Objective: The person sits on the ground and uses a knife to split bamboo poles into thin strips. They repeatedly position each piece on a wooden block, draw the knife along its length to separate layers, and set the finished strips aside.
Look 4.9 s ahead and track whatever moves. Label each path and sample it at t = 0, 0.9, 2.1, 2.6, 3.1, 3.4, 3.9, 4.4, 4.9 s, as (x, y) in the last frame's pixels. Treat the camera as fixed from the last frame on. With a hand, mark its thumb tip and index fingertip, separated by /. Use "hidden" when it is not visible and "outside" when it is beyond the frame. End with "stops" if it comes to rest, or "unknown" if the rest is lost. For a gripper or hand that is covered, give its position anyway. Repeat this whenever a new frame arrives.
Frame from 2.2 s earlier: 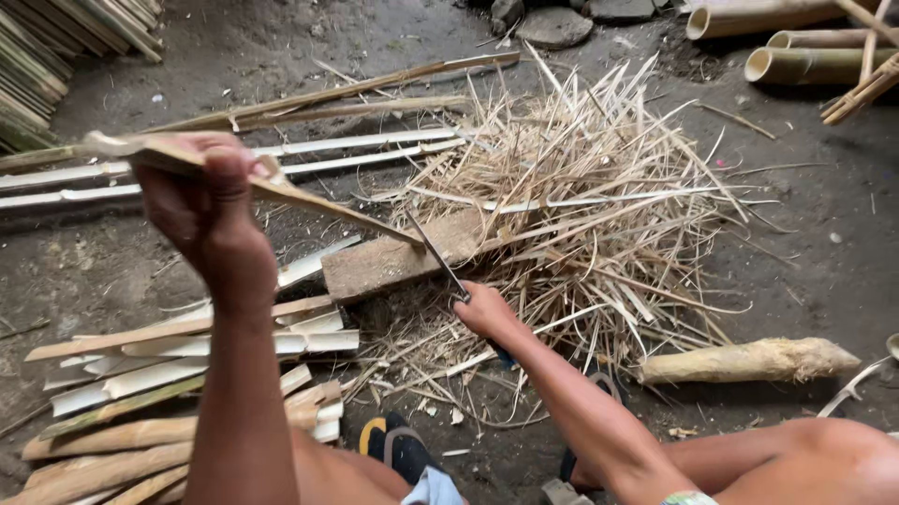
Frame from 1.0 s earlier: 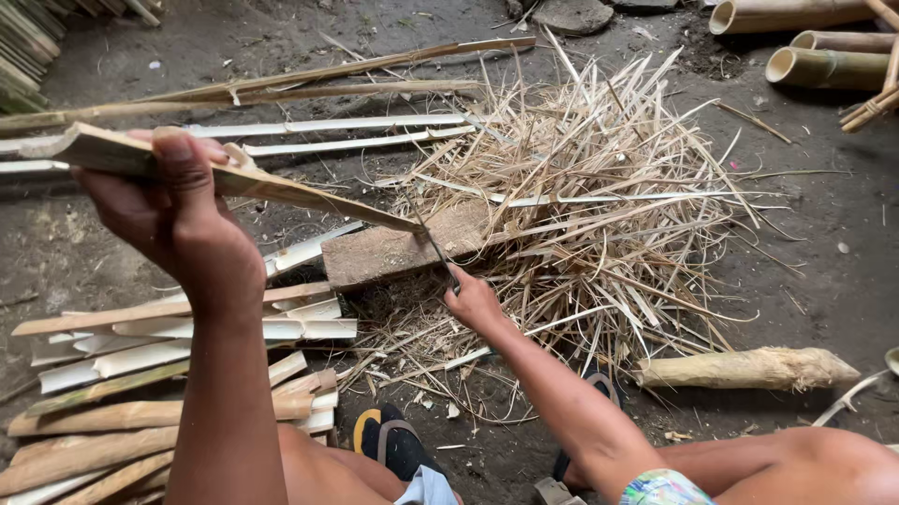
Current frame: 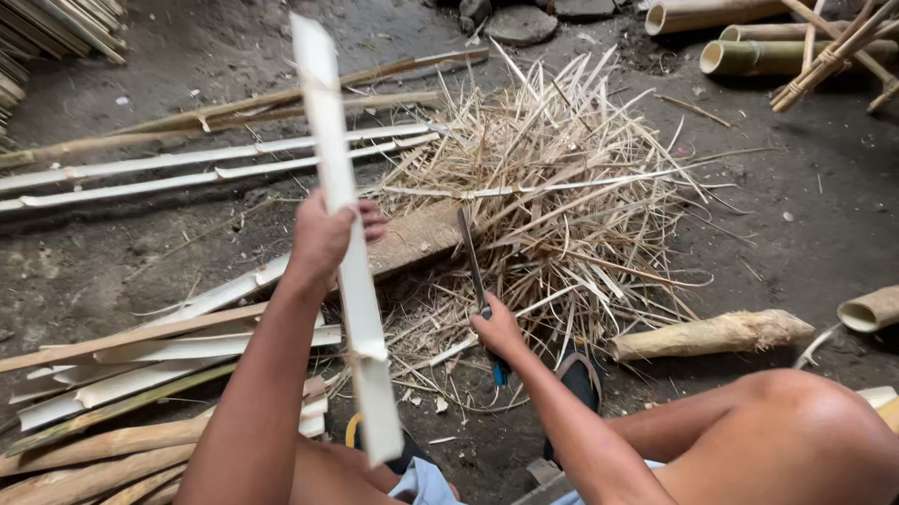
long knife with blue handle: (476, 278) (328, 271) (381, 266) (395, 273) (382, 265) (379, 264) (388, 260) (420, 270) (390, 273)
split bamboo slat: (346, 238) (214, 227) (181, 230) (179, 234) (209, 230) (201, 241) (184, 246) (183, 261) (214, 232)
left hand: (354, 208)/(348, 184) (54, 196)/(130, 220) outside/(71, 223) outside/(88, 227) (69, 193)/(111, 218) (70, 215)/(75, 208) (5, 217)/(61, 235) outside/(73, 268) (62, 209)/(163, 226)
right hand: (475, 317)/(482, 291) (361, 314)/(343, 273) (397, 304)/(405, 297) (411, 308)/(420, 300) (400, 316)/(408, 316) (384, 305)/(390, 299) (397, 297)/(401, 291) (431, 299)/(437, 292) (408, 322)/(407, 282)

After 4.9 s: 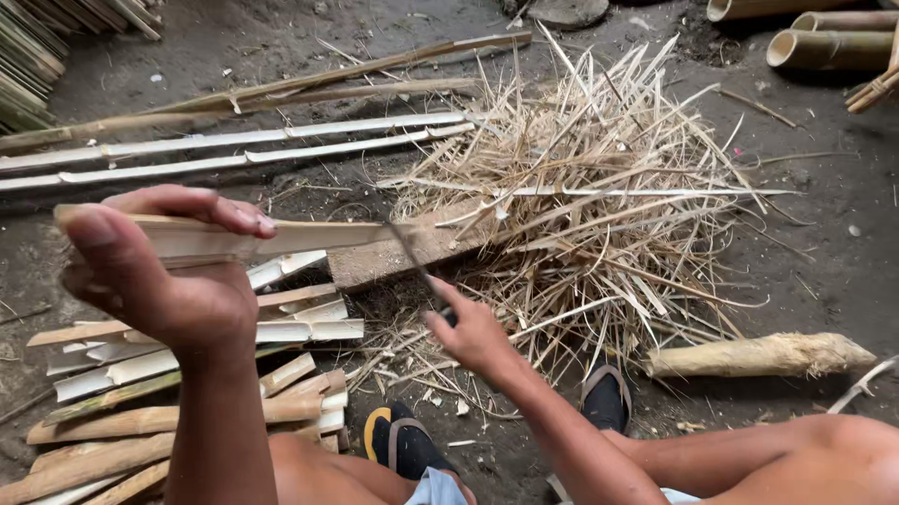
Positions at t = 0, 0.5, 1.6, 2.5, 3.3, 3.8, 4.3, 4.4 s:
long knife with blue handle: (420, 269) (398, 259) (385, 282) (465, 287) (366, 280) (378, 253) (418, 257) (361, 240)
split bamboo slat: (253, 238) (195, 234) (205, 239) (232, 213) (226, 204) (222, 191) (197, 183) (210, 182)
left hand: (98, 217)/(200, 229) (6, 186)/(79, 219) (76, 176)/(120, 233) (133, 172)/(147, 182) (163, 174)/(159, 196) (168, 164)/(154, 181) (99, 143)/(91, 142) (137, 147)/(123, 147)
right hand: (437, 322)/(437, 280) (412, 304)/(405, 266) (423, 336)/(409, 295) (470, 316)/(471, 296) (422, 339)/(397, 297) (436, 329)/(416, 288) (447, 309)/(443, 278) (421, 331)/(401, 281)

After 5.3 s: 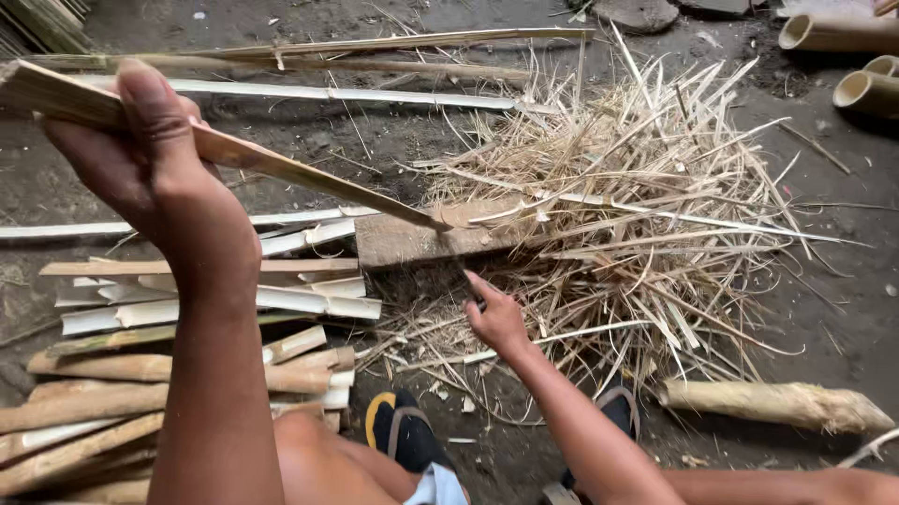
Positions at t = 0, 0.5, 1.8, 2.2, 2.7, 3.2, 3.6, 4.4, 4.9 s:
long knife with blue handle: (461, 267) (479, 267) (348, 314) (394, 305) (441, 274) (474, 219) (481, 256) (390, 206) (447, 219)
split bamboo slat: (246, 156) (283, 122) hidden hidden hidden hidden hidden hidden hidden
split bamboo slat with jagged node: (288, 299) (288, 299) (248, 272) (112, 292) (232, 128) (318, 194) (289, 153) (315, 182) (300, 153)
left hand: (138, 95)/(127, 85) (371, 150)/(356, 147) (225, 262)/(214, 281) (198, 273)/(191, 270) (306, 101)/(299, 107) (227, 53)/(271, 87) (234, 42)/(265, 55) (229, 112)/(263, 133) (197, 96)/(238, 127)
right hand: (473, 291)/(474, 264) (481, 297)/(480, 297) (369, 350)/(372, 332) (413, 343)/(417, 321) (453, 320)/(459, 284) (468, 299)/(478, 294) (482, 280)/(496, 269) (428, 300)/(439, 289) (455, 266)/(469, 257)

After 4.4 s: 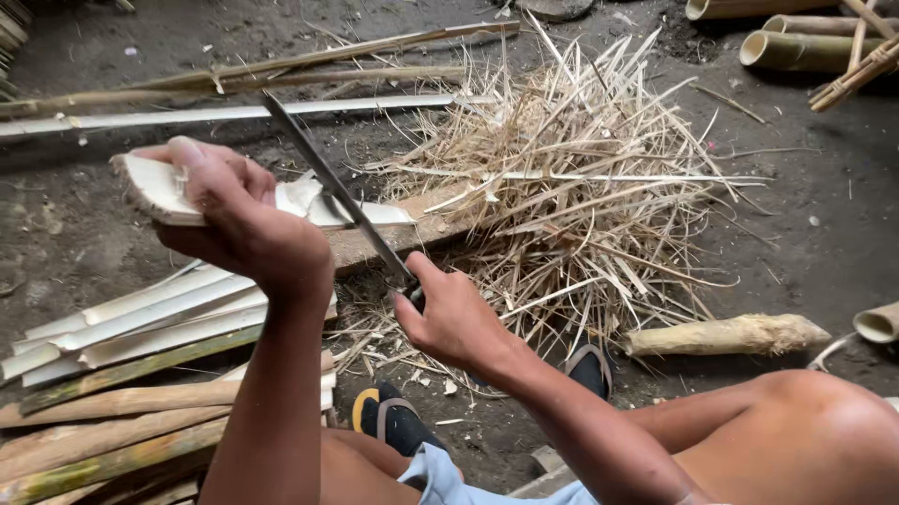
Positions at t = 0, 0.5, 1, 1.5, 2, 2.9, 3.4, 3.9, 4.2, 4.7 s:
long knife with blue handle: (358, 217) (417, 224) (407, 217) (429, 248) (369, 206) (382, 199) (371, 206) (370, 230) (430, 223) (466, 235)
split bamboo slat with jagged node: (281, 201) (266, 174) (236, 165) (252, 169) (316, 201) (307, 185) (255, 191) (264, 186) (252, 188) (273, 166)
left hand: (192, 145)/(227, 161) (161, 133)/(203, 158) (104, 119)/(122, 112) (120, 103)/(146, 108) (250, 148)/(249, 160) (199, 137)/(218, 159) (88, 145)/(158, 192) (110, 128)/(170, 185) (82, 152)/(155, 197) (77, 116)/(143, 132)
right hand: (405, 301)/(415, 290) (430, 268)/(442, 258) (420, 258)/(430, 251) (437, 282)/(448, 270) (409, 287)/(417, 280) (412, 258)/(416, 252) (400, 269)/(402, 259) (402, 283)/(404, 271) (441, 253)/(452, 239) (472, 264)/(476, 261)

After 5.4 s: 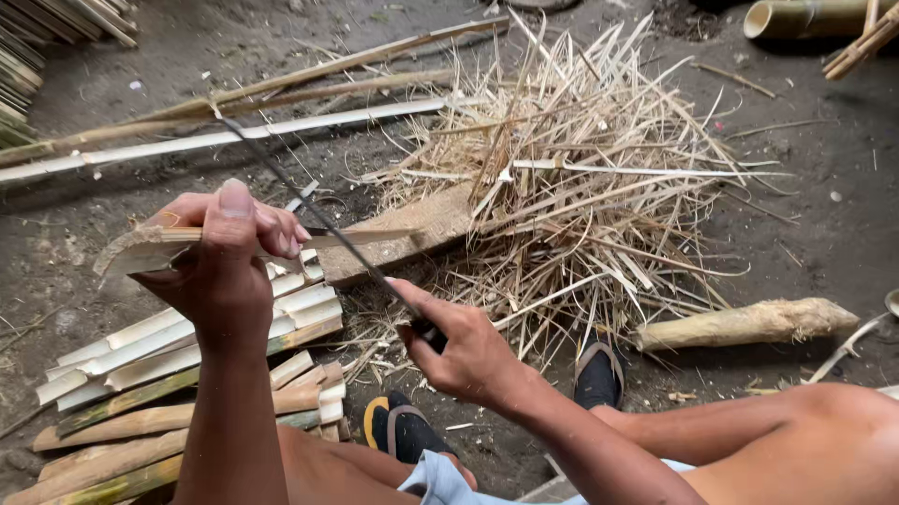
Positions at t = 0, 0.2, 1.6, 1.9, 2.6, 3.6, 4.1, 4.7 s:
long knife with blue handle: (351, 250) (362, 259) (412, 255) (426, 258) (357, 253) (411, 268) (439, 269) (351, 222)
split bamboo slat with jagged node: (274, 245) (267, 247) (188, 250) (184, 238) (248, 206) (190, 210) (176, 202) (239, 187)
left hand: (227, 196)/(246, 235) (206, 196)/(223, 243) (35, 210)/(78, 236) (22, 189)/(73, 214) (233, 191)/(188, 196) (140, 166)/(114, 191) (119, 169)/(100, 185) (230, 157)/(222, 164)
right hand: (415, 329)/(398, 277) (403, 328)/(384, 278) (429, 289)/(423, 255) (440, 297)/(436, 268) (396, 326)/(386, 286) (424, 294)/(414, 264) (450, 294)/(449, 269) (406, 311)/(391, 263)

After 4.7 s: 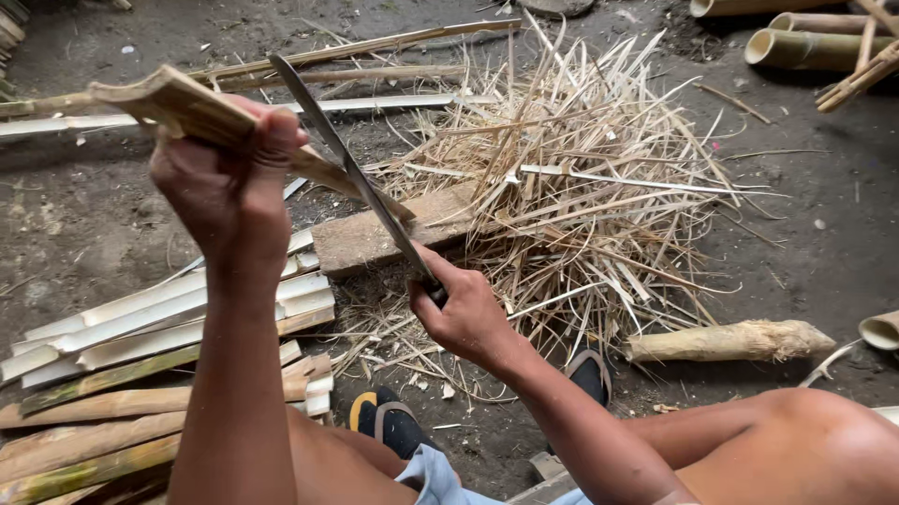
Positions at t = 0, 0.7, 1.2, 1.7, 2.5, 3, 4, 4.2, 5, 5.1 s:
long knife with blue handle: (372, 201) (409, 231) (452, 259) (506, 278) (361, 251) (368, 259) (426, 266) (433, 261) (401, 255) (398, 241)
split bamboo slat with jagged node: (281, 151) (239, 155) (258, 128) (409, 244) (276, 196) (242, 223) (241, 227) (227, 218) (246, 234) (222, 231)
left hand: (277, 119)/(265, 127) (202, 116)/(197, 130) (36, 153)/(144, 107) (404, 185)/(412, 174) (156, 143)/(221, 178) (102, 185)/(173, 221) (83, 190)/(173, 226) (69, 188)/(171, 230) (112, 198)/(156, 236) (79, 197)/(125, 241)
right hand: (422, 294)/(408, 245) (438, 284)/(431, 252) (462, 288)/(462, 277) (498, 309)/(509, 289) (398, 316)/(387, 264) (403, 301)/(383, 271) (429, 301)/(436, 294) (439, 291)/(446, 283) (401, 275)/(406, 264) (409, 277)/(419, 254)

